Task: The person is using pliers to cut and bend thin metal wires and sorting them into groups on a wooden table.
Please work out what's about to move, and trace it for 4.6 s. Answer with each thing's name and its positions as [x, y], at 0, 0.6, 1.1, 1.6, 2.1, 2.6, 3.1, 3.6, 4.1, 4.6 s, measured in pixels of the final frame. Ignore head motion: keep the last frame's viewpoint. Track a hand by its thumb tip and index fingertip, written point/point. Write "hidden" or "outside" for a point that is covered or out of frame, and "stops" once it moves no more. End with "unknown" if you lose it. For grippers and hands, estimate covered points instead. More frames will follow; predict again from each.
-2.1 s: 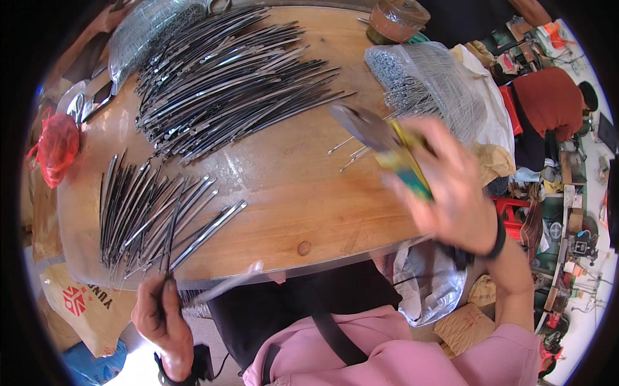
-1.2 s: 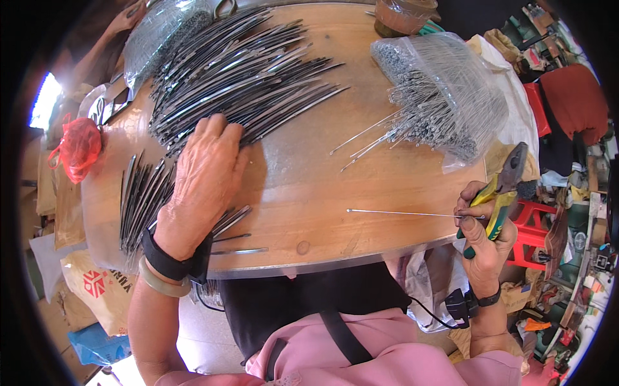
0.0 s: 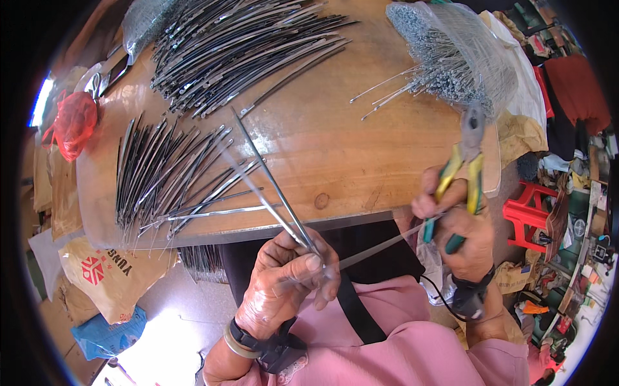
yellow and green pliers: [464, 164] [376, 212] [351, 232] [406, 214] [380, 239] [348, 245] [389, 71] hidden hidden hidden
hinged dark metal rib: [279, 198] [286, 206] [313, 263] [336, 223] [340, 224] [313, 220] [203, 186] hidden hidden hidden
thin silver eyelet wire: [372, 251] [358, 244] [331, 270] [339, 214] [342, 220] [313, 220] hidden hidden hidden hidden
hinged dark metal rib: [292, 77] [292, 77] [292, 77] [292, 77] [292, 77] [292, 77] [292, 77] [295, 76] [310, 71] [328, 152]
left hand: [317, 260]/[321, 248] [338, 271]/[339, 267] [322, 257]/[333, 237] [328, 238]/[335, 238] [329, 247]/[330, 243] [299, 248]/[301, 243] [175, 217]/[163, 200] [257, 109]/[254, 102] [265, 111]/[259, 108] [287, 203]/[287, 204]
right hand: [459, 218]/[450, 210] [411, 223]/[407, 204] [398, 240]/[392, 225] [399, 238]/[411, 222] [394, 269]/[394, 243] [374, 270]/[375, 248] [427, 109]/[420, 86] [525, 44]/[529, 37] [545, 54]/[547, 45] [555, 61]/[555, 54]

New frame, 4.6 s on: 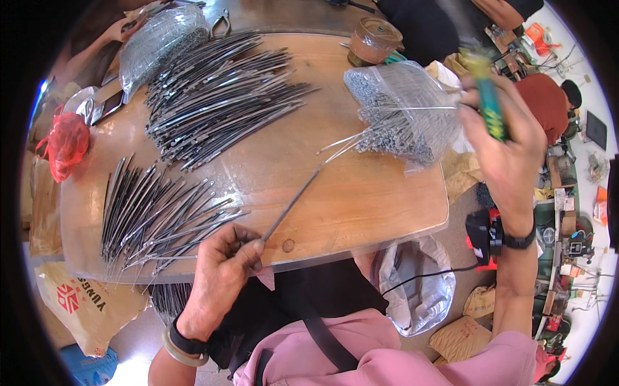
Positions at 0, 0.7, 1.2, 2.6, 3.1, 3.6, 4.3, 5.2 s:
yellow and green pliers: [481, 77] [424, 197] [376, 208] [306, 253] [302, 273] [359, 275] [306, 235] [447, 79]
hinged dark metal rib: [290, 205] [250, 242] [241, 249] [284, 274] [307, 242] [313, 268] [219, 246] hidden
thin silver eyelet wire: [421, 108] [363, 245] [322, 260] [311, 281] [292, 301] [312, 271] hidden hidden
left hand: [258, 246]/[258, 248] [280, 285]/[285, 259] [285, 295]/[283, 287] [293, 304]/[296, 294] [306, 291]/[309, 287] [297, 285]/[303, 287] [203, 273]/[204, 269] [186, 171]/[184, 163]
right hand: [474, 105]/[474, 99] [414, 232]/[410, 225] [365, 241]/[371, 226] [345, 267]/[334, 250] [343, 276]/[335, 265] [365, 296]/[360, 275] [329, 257]/[320, 223] [395, 114]/[397, 98]

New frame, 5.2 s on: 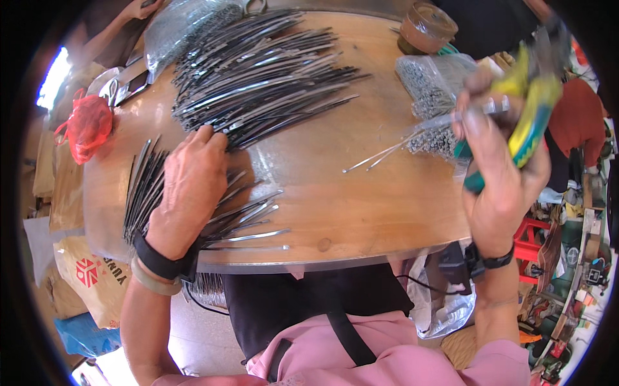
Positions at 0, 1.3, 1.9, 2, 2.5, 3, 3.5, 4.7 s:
yellow and green pliers: [527, 96] [463, 208] [448, 209] [448, 211] [336, 247] [334, 244] [319, 271] [329, 263]
hinged dark metal rib: hidden [255, 257] [251, 261] [247, 265] [265, 256] [275, 248] [310, 245] [295, 232]
thin silver eyelet wire: [455, 117] [387, 253] [395, 301] [369, 277] [336, 277] [333, 276] [312, 307] [294, 235]
left hand: [221, 156]/[219, 147] [323, 291]/[322, 276] [325, 289]/[322, 276] [320, 293]/[318, 282] [318, 308]/[317, 309] [311, 302]/[319, 290] [330, 270]/[334, 278] [280, 269]/[281, 265]
right hand: [468, 124]/[471, 106] [437, 244]/[438, 237] [441, 256]/[430, 248] [429, 258]/[426, 245] [386, 259]/[377, 242] [381, 266]/[365, 243] [364, 274]/[359, 263] [355, 298]/[357, 270]

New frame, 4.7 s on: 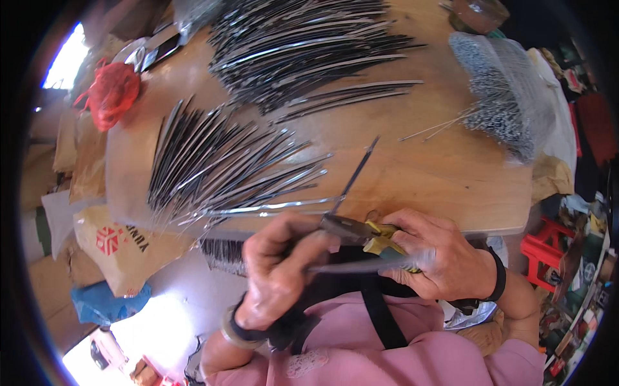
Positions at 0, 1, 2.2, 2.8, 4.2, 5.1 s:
yellow and green pliers: [372, 237] [422, 222] [546, 178] [578, 184] [473, 213] [399, 235]
thin silver eyelet wire: hidden hidden hidden [500, 203] [414, 246] [389, 266]
hinged dark metal rib: hidden hidden hidden [327, 149] [318, 214] [355, 249]
left hand: [321, 241]/[322, 237] [405, 231]/[406, 210] [287, 122]/[285, 115] [280, 187]/[285, 185] [358, 280]/[357, 270] [363, 283]/[374, 272]
right hand: [396, 278]/[402, 247] [439, 238]/[445, 219] [516, 217]/[518, 204] [552, 215]/[559, 206] [476, 233]/[488, 220] [429, 257]/[429, 239]

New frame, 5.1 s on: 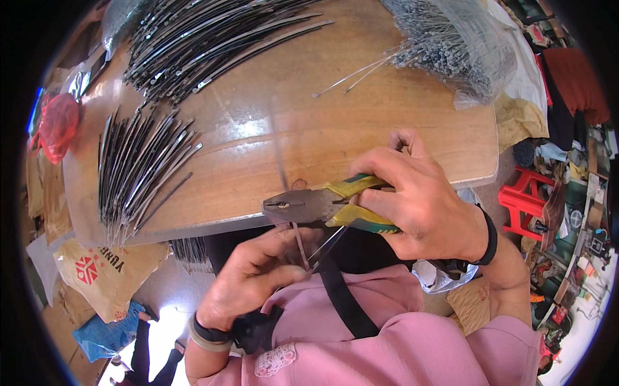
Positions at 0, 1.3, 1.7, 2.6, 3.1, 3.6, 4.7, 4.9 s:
yellow and green pliers: [334, 205] [298, 230] [318, 73] [438, 105] [438, 130] [448, 123] [394, 162] [332, 184]
hinged dark metal rib: [295, 227] [253, 207] [184, 199] [194, 175] stops
thin silver eyelet wire: hidden hidden hidden [364, 168] [363, 179] [365, 188] [356, 212] [337, 225]
left hand: [307, 264]/[317, 250] [246, 229]/[244, 234] [142, 221]/[130, 205] [304, 192]/[325, 171] [208, 93]/[207, 77] [198, 80]/[192, 75] [324, 257]/[324, 248] [324, 259]/[324, 250]
right hand: [377, 225]/[371, 204] [336, 257]/[334, 228] [364, 89]/[361, 73] [404, 170]/[404, 151] [419, 178]/[420, 167] [429, 165]/[426, 157] [406, 194]/[413, 171] [393, 199]/[382, 179]

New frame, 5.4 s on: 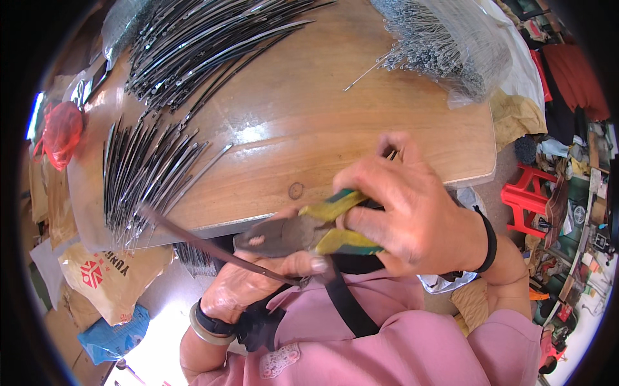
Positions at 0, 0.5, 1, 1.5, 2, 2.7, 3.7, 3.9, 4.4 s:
yellow and green pliers: [308, 232] [389, 198] [365, 225] [311, 186] [254, 73] [401, 129] [447, 141] [425, 146] [479, 140]
thin silver eyelet wire: [321, 214] [307, 201] [324, 197] hidden hidden hidden hidden hidden hidden
hinged dark metal rib: [227, 256] [282, 223] [319, 211] [209, 243] hidden hidden hidden hidden hidden
thin silver eyelet wire: [368, 71] [368, 71] [368, 71] [368, 71] [366, 112] [362, 172] [352, 232] [339, 237] [366, 206]
hinged dark metal rib: hidden hidden hidden hidden hidden hidden [226, 86] [244, 162] [241, 174]
left hand: [314, 260]/[318, 245] [303, 226]/[310, 228] [310, 232]/[305, 231] [196, 224]/[192, 226] [219, 206]/[195, 156] [306, 194]/[335, 159] [183, 163]/[185, 141] [250, 241]/[255, 179] [301, 243]/[299, 234]
right hand: [367, 237]/[356, 221] [390, 230]/[395, 211] [383, 255]/[379, 226] [348, 210]/[343, 178] [309, 93]/[305, 72] [379, 175]/[382, 160] [445, 184]/[425, 178] [430, 194]/[409, 191] [432, 188]/[437, 171]

